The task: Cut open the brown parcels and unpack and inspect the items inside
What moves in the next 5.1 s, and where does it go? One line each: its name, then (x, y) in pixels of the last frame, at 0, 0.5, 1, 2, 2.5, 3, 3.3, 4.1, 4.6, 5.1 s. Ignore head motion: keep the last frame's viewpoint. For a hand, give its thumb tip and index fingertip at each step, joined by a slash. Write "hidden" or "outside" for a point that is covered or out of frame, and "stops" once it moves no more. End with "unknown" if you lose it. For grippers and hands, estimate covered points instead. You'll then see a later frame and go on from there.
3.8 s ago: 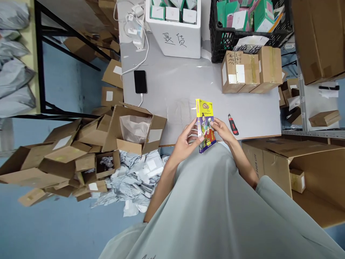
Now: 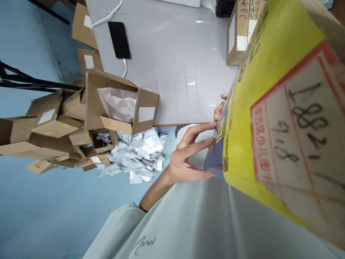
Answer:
yellow and purple children's book: hidden hidden (206, 81) (200, 100) (194, 104) (193, 102) (201, 107) (199, 106) (200, 108) (203, 106)

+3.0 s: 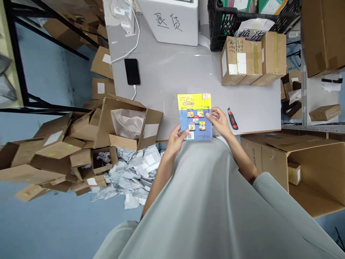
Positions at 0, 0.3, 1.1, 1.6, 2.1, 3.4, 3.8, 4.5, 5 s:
yellow and purple children's book: (195, 117) (201, 121) (199, 120) (200, 121) (202, 119) (204, 115) (201, 114) (201, 116) (195, 114)
left hand: (191, 128)/(190, 124) (196, 134)/(199, 133) (190, 132)/(192, 125) (185, 129)/(193, 129) (196, 135)/(195, 126) (200, 133)/(198, 130) (203, 130)/(202, 127) (196, 126)/(192, 121) (189, 119)/(184, 118)
right hand: (207, 112)/(209, 112) (201, 120)/(195, 117) (218, 111)/(209, 113) (207, 118)/(206, 113) (211, 116)/(211, 112) (212, 115)/(208, 113) (200, 121)/(202, 114) (207, 123)/(203, 118) (202, 112)/(201, 105)

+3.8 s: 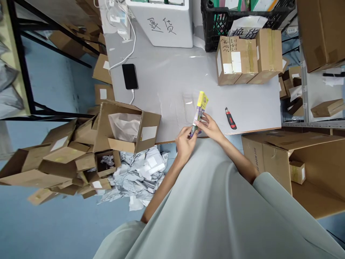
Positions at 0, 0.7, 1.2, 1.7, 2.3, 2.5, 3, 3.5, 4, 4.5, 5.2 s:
yellow and purple children's book: (198, 115) (197, 116) (191, 115) (205, 103) (211, 104) (221, 74) outside stops
open cardboard box with plastic wrap: (127, 128) (127, 128) (127, 128) (127, 128) (127, 128) (127, 128) (127, 128) (127, 128) (127, 128) (108, 140) outside
left hand: (198, 131)/(198, 128) (191, 127)/(187, 122) (183, 120)/(179, 119) (206, 113)/(211, 113) (207, 92)/(205, 99) (218, 58)/(216, 65) (213, 60)/(212, 59) (169, 132)/(171, 131) (139, 152)/(133, 150) (104, 175)/(99, 158) outside/(0, 211)
right hand: (195, 122)/(198, 114) (201, 124)/(199, 118) (197, 112)/(197, 105) (206, 102)/(202, 103) (219, 105)/(218, 100) (239, 72)/(234, 72) (240, 54)/(241, 54) (190, 120)/(191, 121) (147, 105)/(150, 107) (114, 124)/(122, 122) outside

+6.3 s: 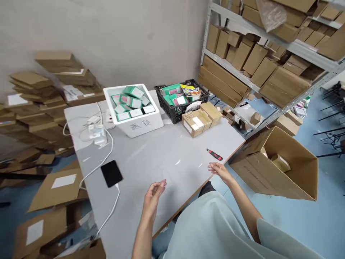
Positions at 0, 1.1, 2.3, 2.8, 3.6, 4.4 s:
long taped brown parcel: (211, 113) (210, 113) (180, 178) (179, 175) (182, 172) (180, 166)
left hand: (163, 183)/(161, 186) (211, 141)/(209, 144) (167, 189)/(163, 190) (159, 188)/(161, 191) (164, 181)/(162, 179) (166, 185)/(170, 184)
right hand: (210, 164)/(209, 164) (209, 119)/(217, 114) (198, 181)/(187, 166) (198, 179)/(186, 163) (192, 166)/(190, 154) unknown

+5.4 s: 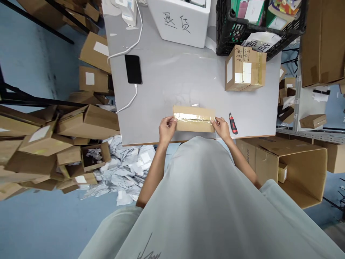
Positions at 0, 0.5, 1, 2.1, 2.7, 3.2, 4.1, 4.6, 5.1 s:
long taped brown parcel: (194, 119) (194, 118) (195, 118) (197, 112) (208, 105) (213, 105) (213, 105) (201, 111) (195, 114)
red and black utility knife: (233, 124) (233, 124) (233, 124) (233, 124) (233, 124) (233, 124) (233, 124) (231, 116) (203, 108)
pair of small brown parcels with handwriting: (245, 68) (245, 68) (245, 68) (245, 68) (245, 68) (246, 72) (258, 68) stops
left hand: (175, 118)/(174, 117) (168, 122)/(177, 122) (178, 119)/(177, 115) (179, 114)/(178, 117) (207, 94)/(197, 82) (234, 85)/(229, 80) (241, 106)/(237, 101) (185, 116)/(180, 110) (181, 120)/(177, 115)
right hand: (211, 120)/(212, 120) (210, 130)/(209, 128) (212, 115)/(211, 118) (211, 108)/(214, 118) (244, 95)/(245, 94) (251, 86)/(255, 83) (241, 109)/(244, 108) (229, 119)/(229, 116) (203, 109)/(202, 110)

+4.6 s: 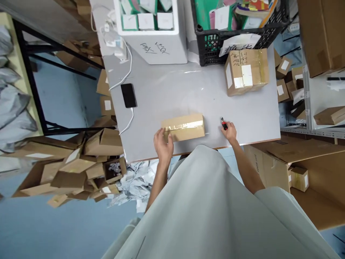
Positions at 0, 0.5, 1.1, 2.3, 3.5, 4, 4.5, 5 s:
long taped brown parcel: (183, 128) (178, 131) (172, 132) (176, 130) (184, 128) (163, 134) (146, 138) (162, 131)
red and black utility knife: (224, 124) (183, 126) (167, 135) (183, 128) (216, 145) (200, 140) (182, 142) (180, 143)
left hand: (170, 134)/(166, 128) (170, 136)/(166, 132) (170, 136)/(169, 134) (168, 135)/(167, 135) (207, 117)/(203, 113) (183, 120)/(181, 118) (149, 124)/(149, 122) (151, 124)/(152, 120)
right hand: (223, 127)/(224, 123) (184, 125)/(188, 124) (170, 135)/(177, 131) (186, 126)/(190, 127) (213, 135)/(212, 139) (201, 130)/(199, 132) (182, 130)/(183, 136) (182, 139)/(187, 144)

